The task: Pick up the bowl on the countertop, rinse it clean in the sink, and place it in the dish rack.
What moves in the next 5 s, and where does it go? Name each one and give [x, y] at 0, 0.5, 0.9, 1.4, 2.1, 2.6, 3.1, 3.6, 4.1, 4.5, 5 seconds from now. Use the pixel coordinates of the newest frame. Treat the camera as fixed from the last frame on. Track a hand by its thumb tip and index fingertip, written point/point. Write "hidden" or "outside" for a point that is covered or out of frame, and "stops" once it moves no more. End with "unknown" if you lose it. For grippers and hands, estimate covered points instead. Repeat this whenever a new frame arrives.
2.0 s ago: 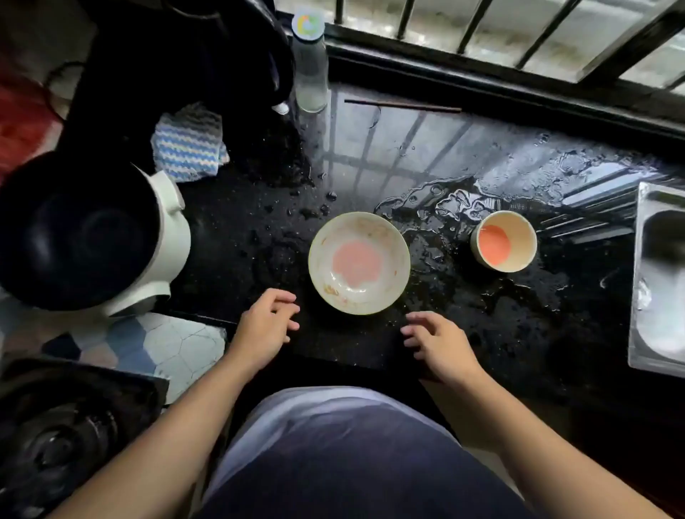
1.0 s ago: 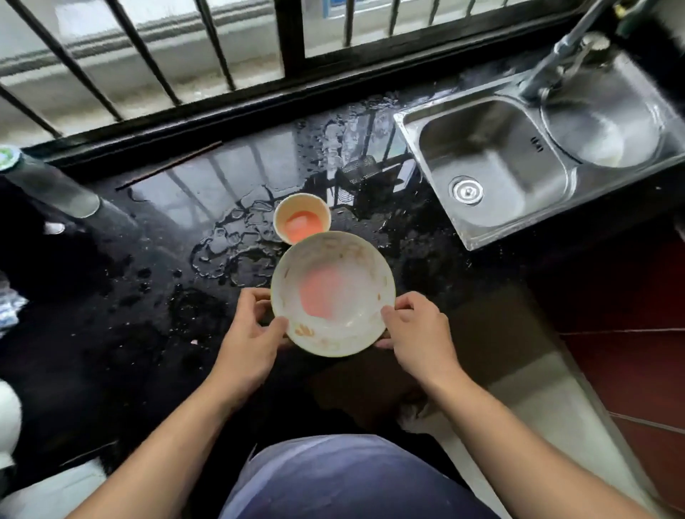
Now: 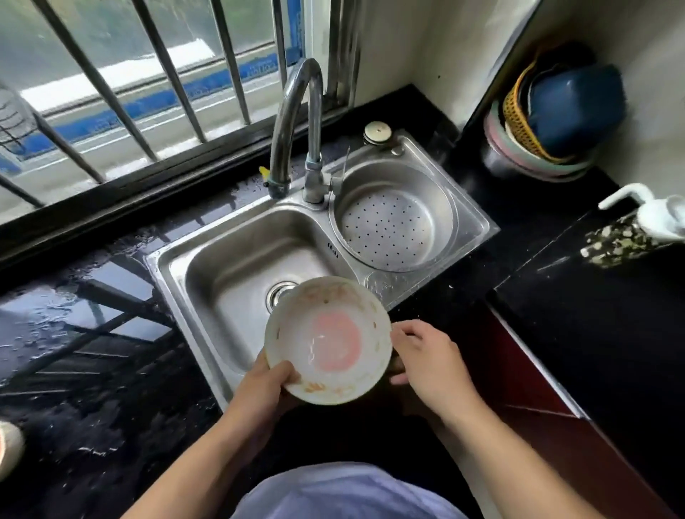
white bowl with green rim: [327, 340] [303, 269] [291, 259] [288, 257] [291, 258] [294, 264] [294, 269] [291, 269] [289, 278] stops
left hand: [294, 378]/[300, 346] [304, 305]/[286, 292] [293, 293]/[276, 284] [289, 293]/[272, 278] [300, 290]/[280, 283] [305, 299]/[286, 287] [306, 301]/[285, 291] [305, 303]/[286, 295] [300, 308]/[281, 304] stops
right hand: [392, 330]/[383, 331] [337, 172]/[322, 153] [346, 193]/[348, 181] [358, 246]/[345, 226] [323, 278]/[307, 285] [315, 275]/[308, 269] [299, 269]/[285, 265] [295, 283]/[281, 293] [308, 263]/[293, 259] [301, 281]/[284, 278] [298, 279]/[280, 283]

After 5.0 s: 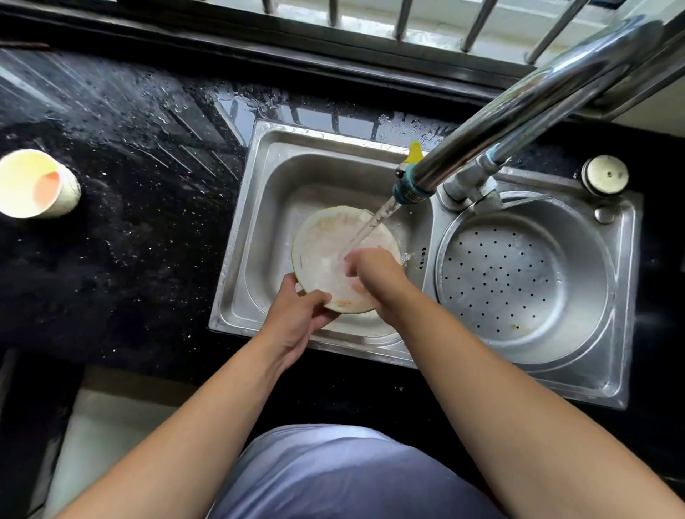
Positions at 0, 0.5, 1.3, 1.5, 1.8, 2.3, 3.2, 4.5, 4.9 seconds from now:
white bowl with green rim: [346, 260] [349, 259] [340, 257] [344, 256] [351, 255] [353, 258] [350, 265] [486, 254] [473, 267]
left hand: [331, 298]/[320, 275] [332, 297]/[324, 276] [327, 291]/[317, 273] [330, 291]/[321, 272] [331, 280]/[326, 271] [330, 261]/[322, 250] [319, 294]/[326, 275] [500, 259]/[479, 247] [474, 259]/[461, 241]
right hand: [356, 272]/[338, 259] [354, 271]/[335, 264] [354, 262]/[338, 253] [382, 263]/[363, 246] [464, 257]/[448, 237] [506, 212]/[508, 207] [446, 269]/[445, 254] [467, 298]/[461, 288] [462, 290]/[463, 262]

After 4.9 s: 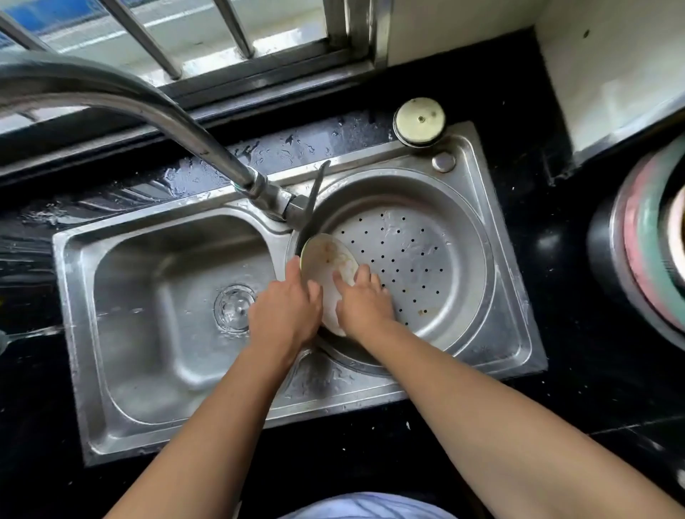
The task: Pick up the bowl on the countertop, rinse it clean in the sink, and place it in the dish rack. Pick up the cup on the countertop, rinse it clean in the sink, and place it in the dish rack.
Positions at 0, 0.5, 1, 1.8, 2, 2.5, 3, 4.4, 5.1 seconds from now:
cream cup: outside outside outside outside outside outside outside [178, 368] [150, 328]
metal faucet lever: [317, 186] [317, 186] [317, 186] [317, 186] [317, 186] [317, 186] [317, 186] [317, 186] [304, 202]
left hand: [310, 279]/[297, 262] [300, 326]/[285, 307] [161, 490]/[176, 492] outside outside outside outside [129, 425]/[175, 374] [133, 378]/[145, 363]
right hand: [341, 303]/[335, 270] [356, 300]/[348, 287] [245, 416]/[227, 436] outside outside outside outside [281, 301]/[294, 257] [308, 237]/[321, 223]

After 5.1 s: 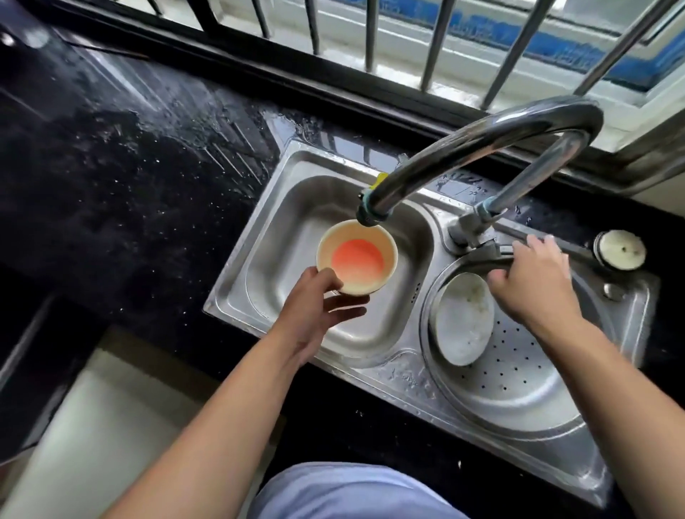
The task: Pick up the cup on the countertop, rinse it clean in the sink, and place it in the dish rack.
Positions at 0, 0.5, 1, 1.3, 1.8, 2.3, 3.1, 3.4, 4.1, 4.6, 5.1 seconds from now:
cream cup: [358, 258] [366, 256] [343, 265] [341, 265] [345, 262] [343, 260] [342, 258] [345, 263] [337, 269] [392, 289] [417, 310]
left hand: [339, 284]/[337, 278] [348, 271]/[343, 272] [332, 285]/[328, 281] [328, 284]/[329, 280] [333, 279]/[332, 274] [332, 278]/[323, 267] [331, 260]/[325, 263] [328, 281]/[338, 279] [328, 299]/[328, 284] [350, 290]/[381, 257] [373, 310]/[406, 279]
right hand: [503, 276]/[511, 272] [340, 292]/[335, 280] [386, 290]/[383, 272] [373, 280]/[370, 266] [371, 276]/[356, 278] [367, 278]/[353, 277] [371, 278]/[354, 275] [410, 272]/[405, 264] [511, 238]/[515, 239] [413, 299]/[398, 300] [436, 273]/[409, 283]

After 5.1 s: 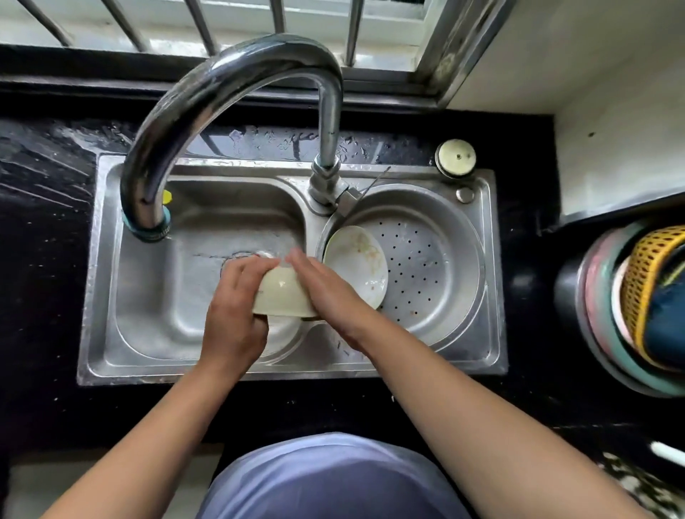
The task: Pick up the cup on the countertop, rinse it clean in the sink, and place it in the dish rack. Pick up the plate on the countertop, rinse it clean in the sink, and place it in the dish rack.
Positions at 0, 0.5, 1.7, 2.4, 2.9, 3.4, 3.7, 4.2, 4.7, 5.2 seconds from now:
cream cup: [285, 292] [406, 253] [395, 220] stops
left hand: [250, 308]/[272, 262] [362, 305]/[358, 261] [256, 434]/[275, 421] outside outside outside outside outside outside outside
right hand: [286, 250]/[273, 267] [440, 266]/[428, 247] [412, 283]/[417, 279] outside outside outside outside outside outside outside

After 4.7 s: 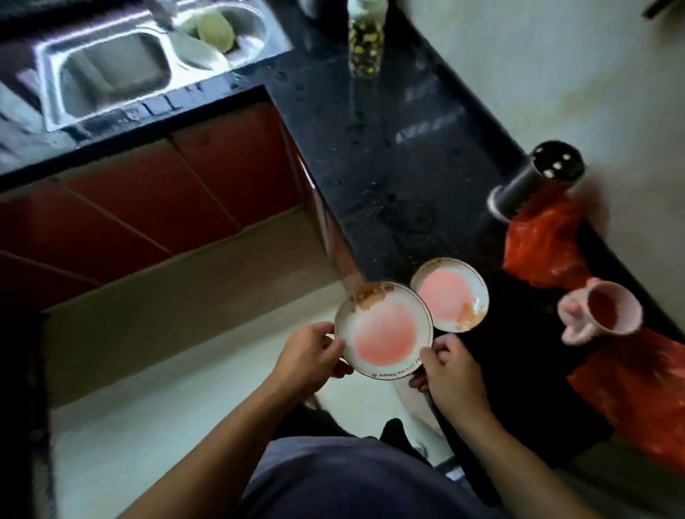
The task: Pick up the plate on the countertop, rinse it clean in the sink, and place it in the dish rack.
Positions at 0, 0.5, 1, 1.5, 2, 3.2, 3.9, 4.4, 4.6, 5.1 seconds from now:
small plate with orange cartoon print: [383, 331] [191, 198] [117, 87] [89, 32] [87, 22] [98, 37] [99, 48] [98, 47] [99, 44] [93, 45]
left hand: [339, 339]/[349, 340] [153, 224]/[162, 219] [92, 113]/[95, 102] [67, 52]/[67, 41] [68, 40]/[71, 39] [85, 53]/[84, 53] [90, 63]/[88, 63] [89, 61]/[87, 62] [91, 58]/[89, 62] [80, 50]/[84, 60]
right hand: [425, 351]/[429, 359] [228, 203]/[229, 205] [151, 82]/[153, 79] outside outside [125, 12]/[121, 14] [108, 45]/[117, 53] [109, 45]/[120, 55] [79, 40]/[85, 51] [109, 50]/[105, 53]

